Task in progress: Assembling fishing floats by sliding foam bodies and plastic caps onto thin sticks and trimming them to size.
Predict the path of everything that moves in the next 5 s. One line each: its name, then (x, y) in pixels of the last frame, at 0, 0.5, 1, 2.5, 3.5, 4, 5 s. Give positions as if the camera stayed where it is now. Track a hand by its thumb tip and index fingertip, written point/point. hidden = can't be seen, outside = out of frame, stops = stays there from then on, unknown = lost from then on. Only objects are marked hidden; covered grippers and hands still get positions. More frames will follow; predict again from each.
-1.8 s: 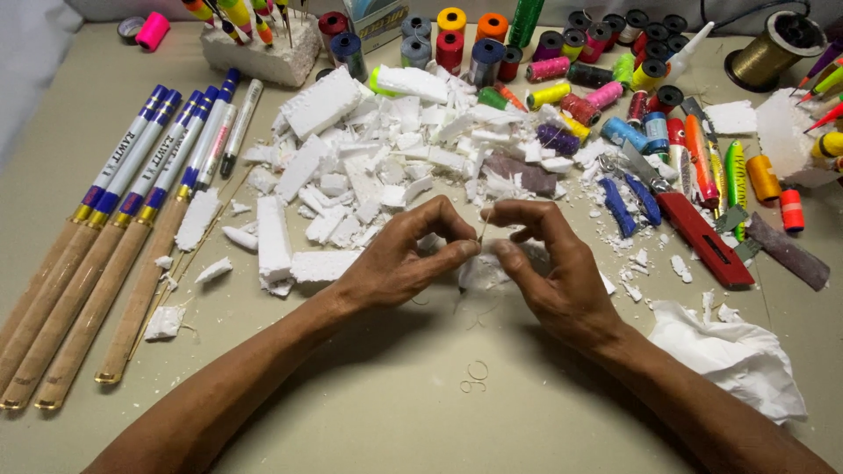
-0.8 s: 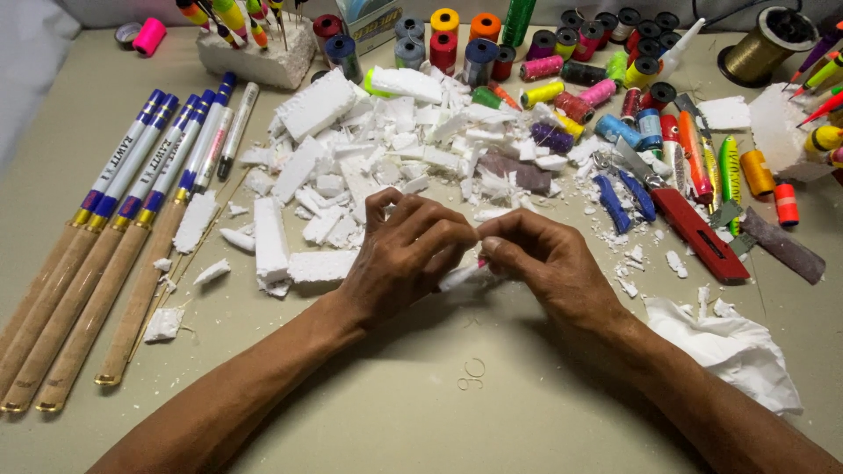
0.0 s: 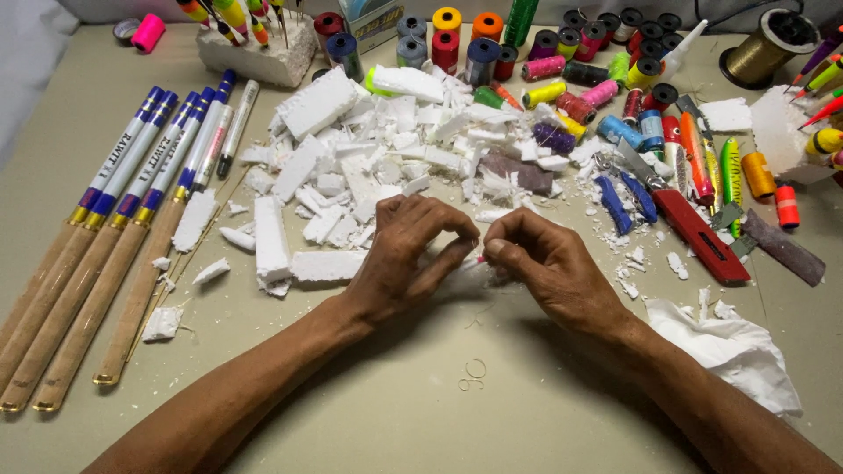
white foam fishing float on a thin stick: (466, 266) (455, 238) (451, 230) (453, 236) (468, 259) (468, 259) (459, 248)
red utility knife: (695, 230) (695, 230) (695, 230) (695, 230) (695, 230) (695, 230) (670, 202)
left hand: (472, 245)/(478, 235) (464, 223)/(468, 216) (450, 213)/(447, 208) (442, 212)/(444, 212) (481, 250)/(486, 235) (484, 254)/(483, 237) (479, 249)/(494, 219)
right hand: (490, 244)/(483, 243) (503, 241)/(498, 236) (499, 254)/(502, 245) (466, 285)/(468, 273) (507, 224)/(509, 221) (506, 227)/(510, 225) (673, 197)/(698, 181)

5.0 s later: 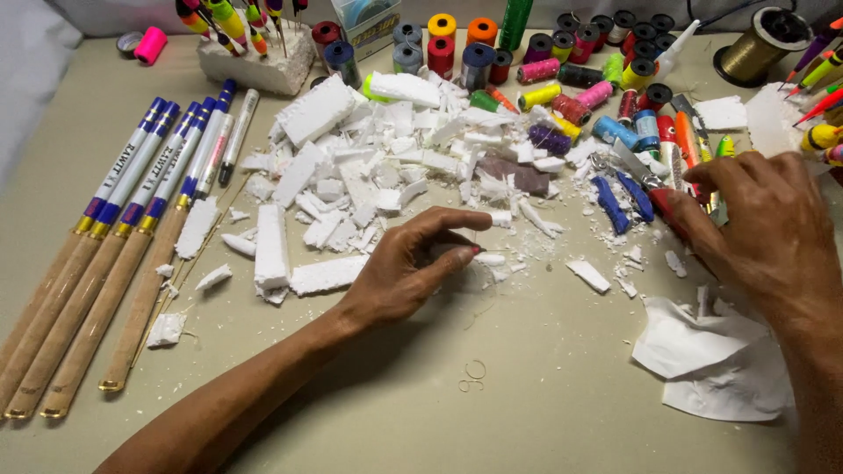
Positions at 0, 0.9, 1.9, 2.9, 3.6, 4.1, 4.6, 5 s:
white foam fishing float on a thin stick: (454, 250) (453, 252) (450, 258) (451, 251) (454, 234) stops
red utility knife: (663, 201) (569, 258) (553, 269) (581, 258) (583, 257) (566, 247) (517, 300) (501, 307)
left hand: (473, 251)/(489, 221) (474, 255)/(488, 220) (472, 260)/(490, 223) (458, 265)/(487, 220) (455, 236)/(462, 215) (464, 229)/(456, 225) stops
right hand: (667, 197)/(691, 181) (592, 278)/(571, 242) (575, 296)/(554, 254) (604, 285)/(581, 247) (608, 278)/(579, 244) (579, 271)/(558, 235) (502, 297)/(494, 276) (485, 303)/(478, 282)

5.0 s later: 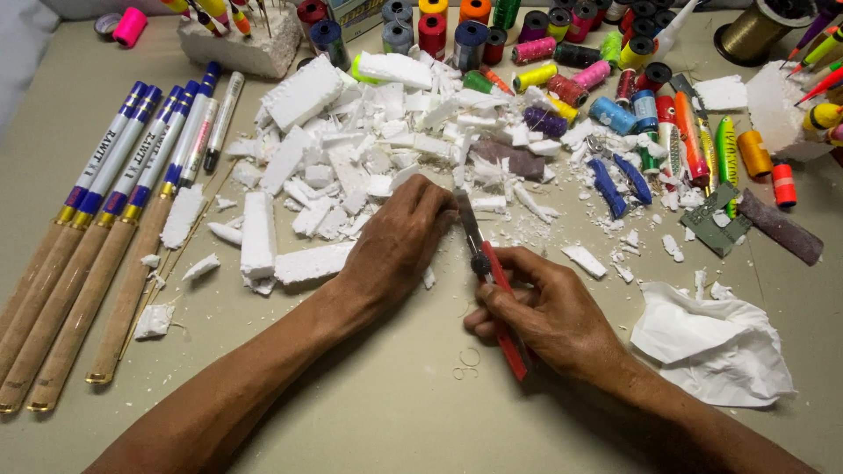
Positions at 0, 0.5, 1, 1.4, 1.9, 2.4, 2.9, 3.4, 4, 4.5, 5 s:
white foam fishing float on a thin stick: (450, 215) hidden hidden hidden (444, 222) (444, 222) (444, 222) (453, 214) (486, 234) (517, 207) (523, 197)
red utility knife: (495, 292) (497, 294) (497, 295) (493, 290) (577, 237) (670, 213) (670, 219) (676, 218) stops
left hand: (452, 214)/(448, 209) (451, 213)/(449, 211) (452, 212)/(450, 212) (452, 212)/(453, 212) (443, 195)/(443, 190) (543, 343)/(543, 332) (433, 226)/(438, 191) (443, 228)/(444, 211) (479, 245)/(484, 225) (452, 207)/(451, 168) (456, 197)/(452, 150)
right hand: (479, 289)/(472, 268) (480, 290)/(473, 265) (480, 291)/(472, 267) (476, 287)/(470, 268) (569, 232)/(565, 200) (659, 199)/(681, 169) (654, 205)/(685, 174) (667, 197)/(689, 184) (527, 262)/(524, 231) (544, 243)/(542, 233) (528, 248)/(519, 239)

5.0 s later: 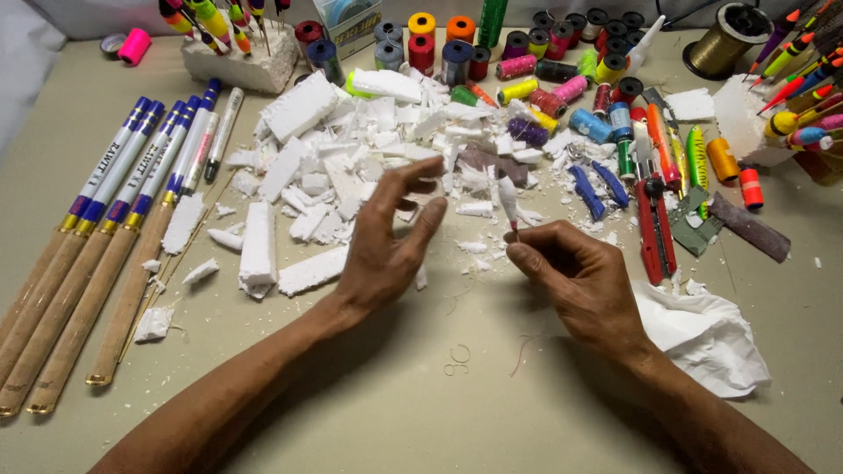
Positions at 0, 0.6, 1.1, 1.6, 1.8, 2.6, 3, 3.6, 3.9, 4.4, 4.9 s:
white foam fishing float on a thin stick: (507, 200) (486, 219) (487, 218) (485, 220) (487, 219) (483, 222) (444, 203) (412, 191) (386, 191) (410, 195) (436, 180)
neon yellow thread spool: (516, 91) (516, 91) (516, 91) (516, 91) (516, 91) (516, 91) (516, 91) (519, 92) (518, 91) (533, 29) (515, 125)
left hand: (445, 200)/(440, 157) (497, 248)/(491, 184) (465, 220)/(475, 166) (458, 214)/(482, 177) (496, 253)/(482, 182) (490, 236)/(491, 190) (437, 204)/(461, 183) (419, 203)/(437, 180) (403, 205)/(409, 180) (434, 215)/(439, 183) (487, 197)/(497, 142)
right hand: (513, 247)/(505, 239) (487, 268)/(483, 266) (485, 273)/(480, 268) (481, 274)/(477, 272) (482, 273)/(479, 273) (479, 273)/(479, 269) (596, 169)/(588, 186) (530, 98)/(535, 78) (526, 100)/(516, 77) (530, 58)/(527, 27) (520, 162)/(497, 115)

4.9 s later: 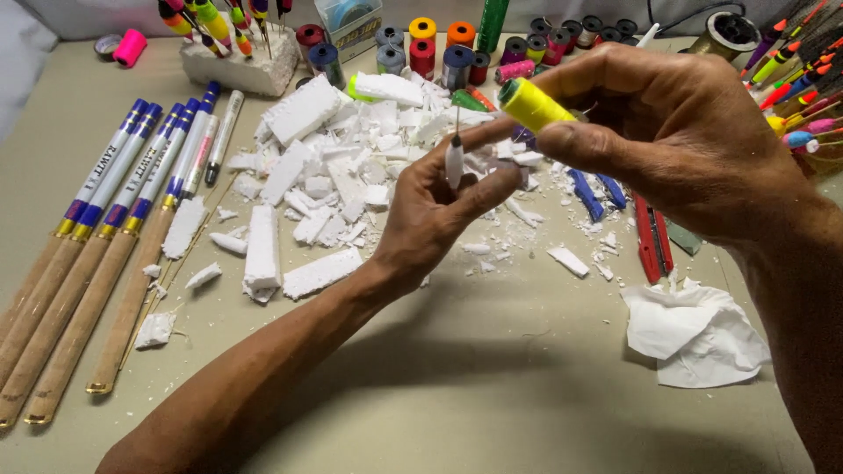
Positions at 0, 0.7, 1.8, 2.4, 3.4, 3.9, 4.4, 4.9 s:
white foam fishing float on a thin stick: (454, 165) (381, 200) (430, 213) (414, 205) (457, 246) (461, 226) (503, 241) (506, 256)
neon yellow thread spool: (536, 108) (588, 187) hidden (575, 223) stops
left hand: (506, 180)/(513, 128) (422, 178)/(442, 189) (478, 213)/(485, 237) (462, 198)/(471, 223) (498, 240)/(504, 262) (439, 193)/(500, 203) (497, 236)/(517, 228) (502, 238)/(527, 243)
right hand: (541, 144)/(518, 100) (583, 206)/(583, 178) (549, 229)/(536, 239) (647, 151)/(649, 155) (537, 239)/(535, 234) (609, 193)/(611, 184) (535, 254)/(533, 241) (533, 242)/(538, 233)

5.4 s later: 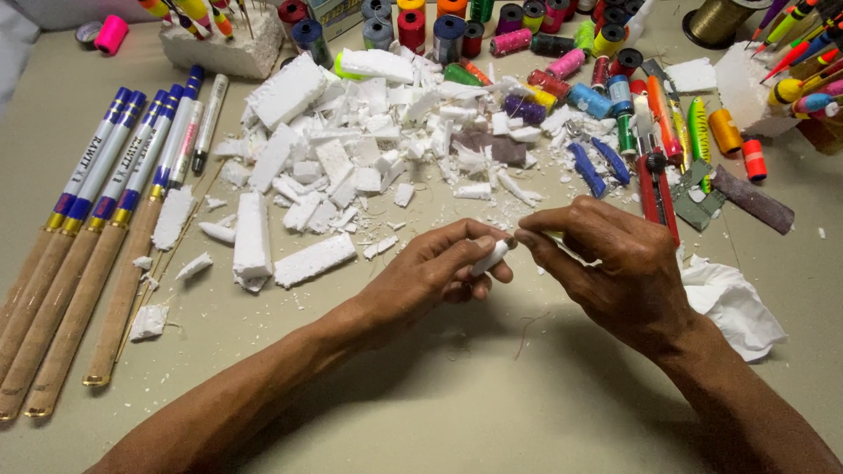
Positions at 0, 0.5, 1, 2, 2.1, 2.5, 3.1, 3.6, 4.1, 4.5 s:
white foam fishing float on a thin stick: (490, 257) (491, 258) (491, 260) (465, 248) (466, 248) (467, 248) (491, 277) (474, 246) (478, 238) (491, 277)
left hand: (491, 240)/(508, 246) (494, 242)/(508, 254) (498, 249)/(508, 257) (475, 226)/(472, 245) (474, 227)/(469, 246) (476, 229)/(468, 249) (499, 283)/(491, 280) (490, 260)/(481, 247) (480, 244)/(475, 238) (495, 285)/(494, 273)
right hand: (525, 239)/(526, 229) (525, 237)/(530, 227) (527, 235)/(528, 228) (508, 261)/(506, 253) (507, 259)/(505, 254) (508, 265)/(505, 258) (517, 257)/(515, 250) (503, 269)/(508, 264) (505, 270)/(498, 259) (519, 258)/(509, 245)

